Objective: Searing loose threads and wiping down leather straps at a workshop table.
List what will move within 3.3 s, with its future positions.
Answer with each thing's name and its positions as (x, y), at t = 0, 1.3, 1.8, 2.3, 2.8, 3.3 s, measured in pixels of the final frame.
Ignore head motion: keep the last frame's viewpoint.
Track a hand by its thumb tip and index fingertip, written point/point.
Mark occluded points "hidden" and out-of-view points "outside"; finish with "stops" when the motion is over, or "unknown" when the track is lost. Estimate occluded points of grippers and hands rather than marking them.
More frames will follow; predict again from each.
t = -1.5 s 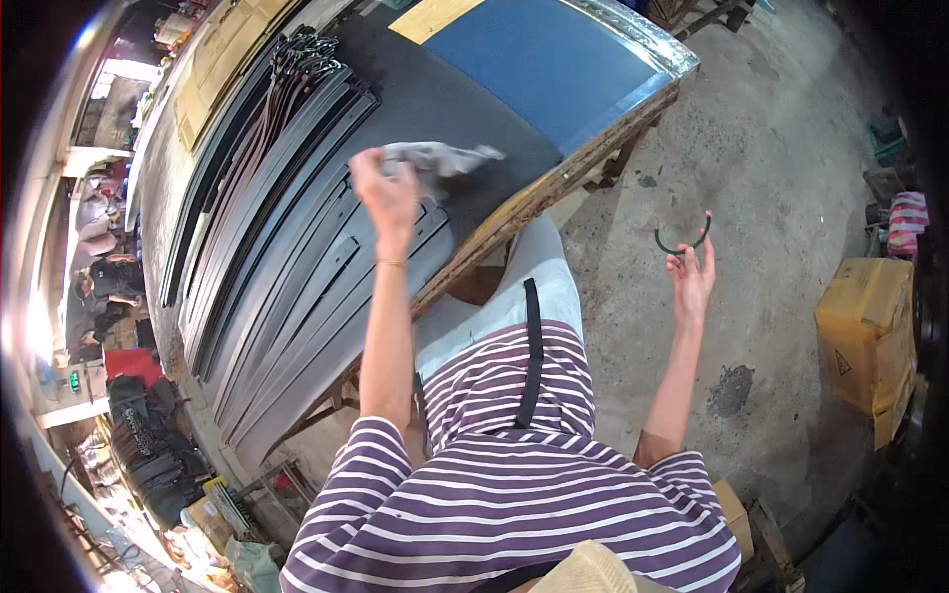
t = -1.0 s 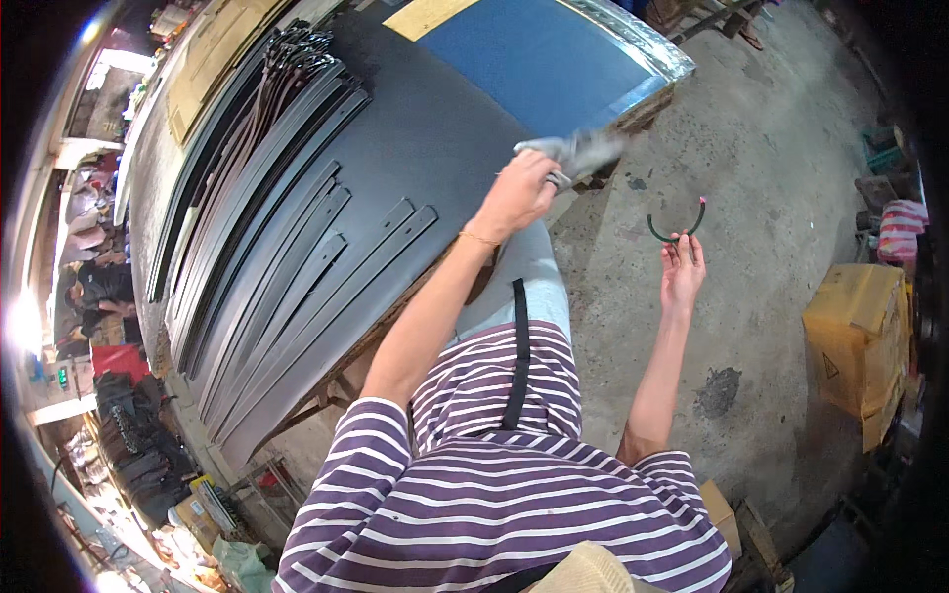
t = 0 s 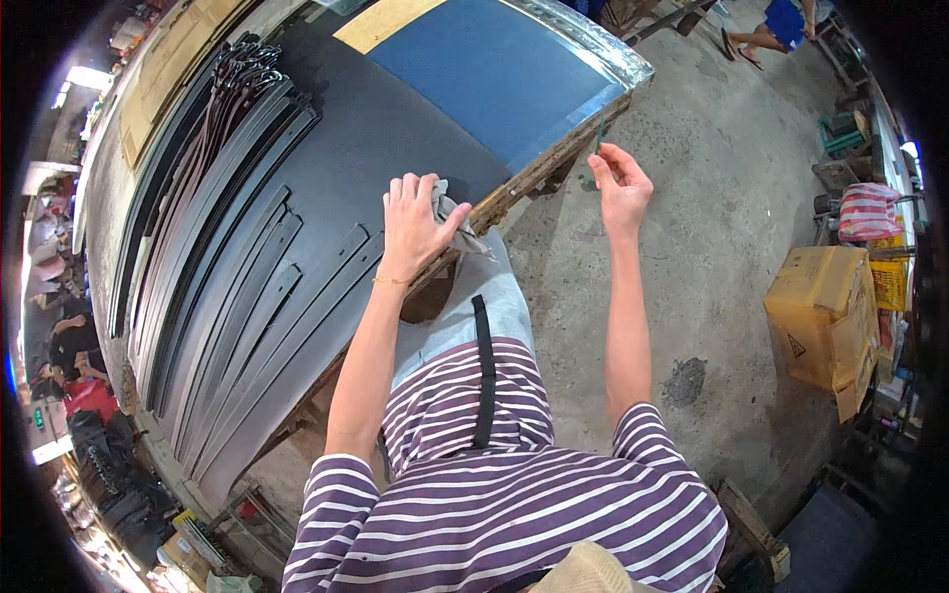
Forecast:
green curved incense coil piece: (598, 150) (676, 328) (598, 220) (495, 215) (436, 208) (410, 209)
grey cloth rag: (452, 216) (476, 77) (451, 61) stops
left hand: (462, 207)/(437, 181) (467, 120)/(446, 75) (361, 334)/(332, 312) (384, 277)/(369, 270) (376, 279)/(370, 277) (384, 277)/(377, 273)
right hand: (594, 156)/(598, 146) (679, 323)/(679, 319) (624, 200)/(622, 186) (538, 187)/(530, 181) (461, 191)/(457, 184) (420, 194)/(417, 190)

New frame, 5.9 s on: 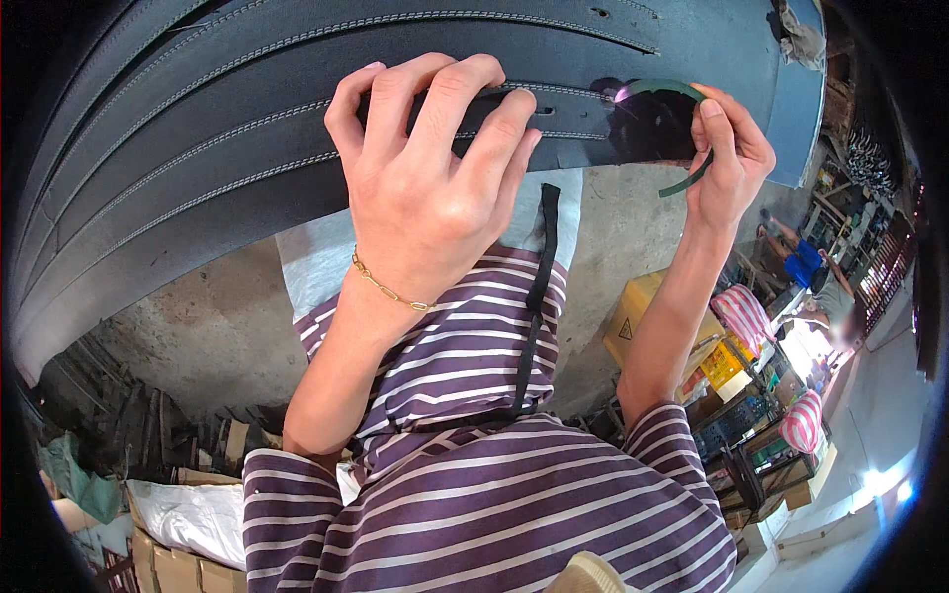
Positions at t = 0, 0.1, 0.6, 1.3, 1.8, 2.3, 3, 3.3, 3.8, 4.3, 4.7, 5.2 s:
green curved incense coil piece: (692, 95) (693, 95) (692, 95) (691, 97) (688, 96) (682, 97) (681, 97) (683, 97) (713, 102) (751, 217) (727, 165) (736, 152)
grey cloth rag: (799, 37) (799, 37) (799, 37) (799, 37) (799, 37) (799, 37) (799, 37) (799, 37) (799, 37) (799, 37) (797, 36) (268, 14)
right hand: (705, 101)/(698, 85) (703, 101)/(697, 86) (701, 100)/(696, 85) (698, 103)/(693, 87) (692, 102)/(689, 85) (687, 103)/(683, 86) (686, 103)/(683, 87) (688, 104)/(687, 87) (718, 107)/(714, 89) (754, 222)/(756, 203) (737, 181)/(737, 171) (728, 177)/(737, 175)

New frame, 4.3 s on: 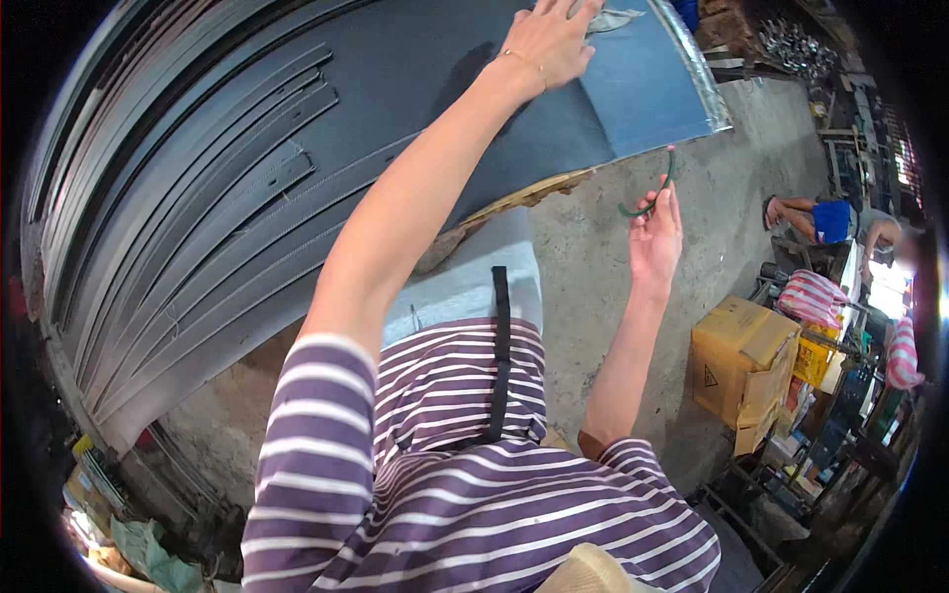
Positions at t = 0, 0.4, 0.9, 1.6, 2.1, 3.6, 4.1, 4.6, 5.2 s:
green curved incense coil piece: (663, 190) (631, 164) (621, 148) (692, 246) (545, 138) (501, 159) stops
grey cloth rag: (608, 19) (544, 24) (267, 229) (387, 94) (406, 178) (363, 210) hidden hidden (360, 209)
left hand: (582, 42)/(579, 5) (534, 24)/(535, 5) (301, 266)/(270, 238) (387, 134)/(386, 111) (408, 221)/(424, 182) (372, 225)/(355, 223) unknown
right hand: (665, 191)/(662, 174) (647, 170)/(647, 162) (631, 173)/(636, 165) (701, 240)/(707, 232) (554, 143)/(550, 129) (504, 161)/(500, 151) stops

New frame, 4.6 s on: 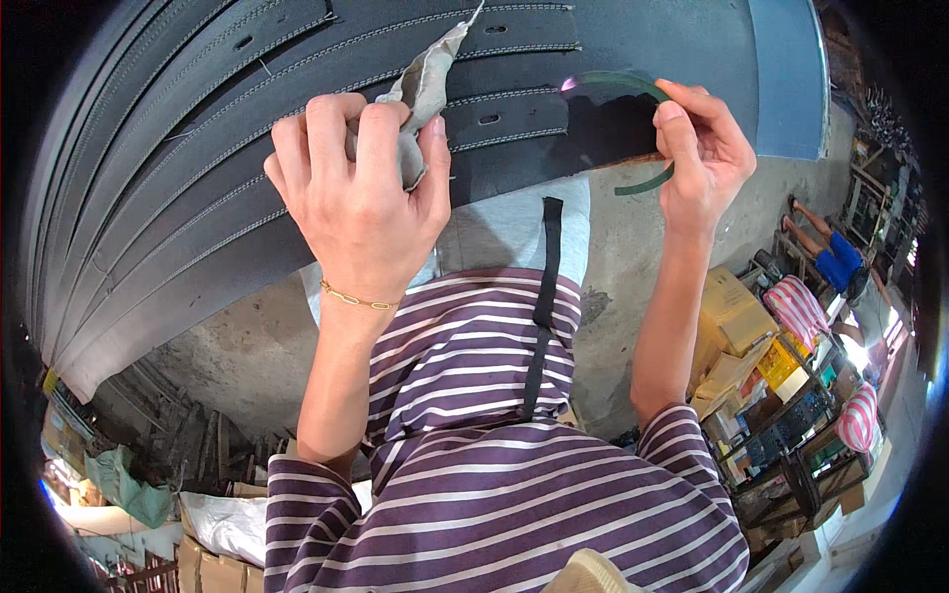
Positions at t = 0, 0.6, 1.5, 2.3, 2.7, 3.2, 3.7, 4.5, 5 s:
green curved incense coil piece: (660, 95) (660, 95) (656, 92) (761, 185) (754, 195) (748, 203) (749, 187) (663, 116) (655, 120)
grey cloth rag: hidden (420, 94) (420, 94) (585, 88) (529, 107) (557, 102) (578, 100) (439, 88) (400, 117)
right hand: (661, 104)/(661, 87) (663, 104)/(663, 86) (661, 102)/(661, 83) (771, 185)/(768, 165) (763, 204)/(762, 187) (759, 211)/(758, 196) (763, 194)/(761, 176) (669, 126)/(671, 114) (663, 128)/(662, 116)

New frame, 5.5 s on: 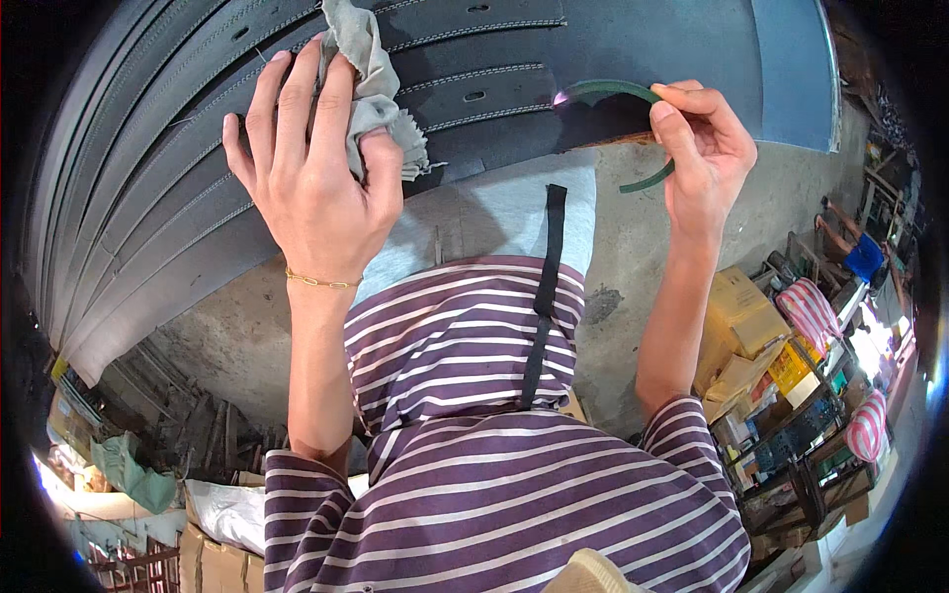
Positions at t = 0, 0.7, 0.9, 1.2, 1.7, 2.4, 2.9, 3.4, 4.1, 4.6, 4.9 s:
green curved incense coil piece: (648, 97) (646, 97) (704, 107) (769, 178) (786, 165) (759, 190) (754, 277) hidden (48, 406) (40, 387) hidden
grey cloth rag: (372, 92) (368, 94) (362, 109) (583, 84) (627, 129) (784, 20) (826, 63) hidden hidden hidden hidden
left hand: (358, 129)/(352, 51) (368, 129)/(355, 62) (376, 153)/(357, 88) (538, 154)/(554, 82) (525, 147)/(551, 95) outside (769, 96)/(776, 69) (97, 353)/(86, 343) (247, 420)/(254, 417) (170, 401)/(173, 398) (59, 369)/(60, 364)

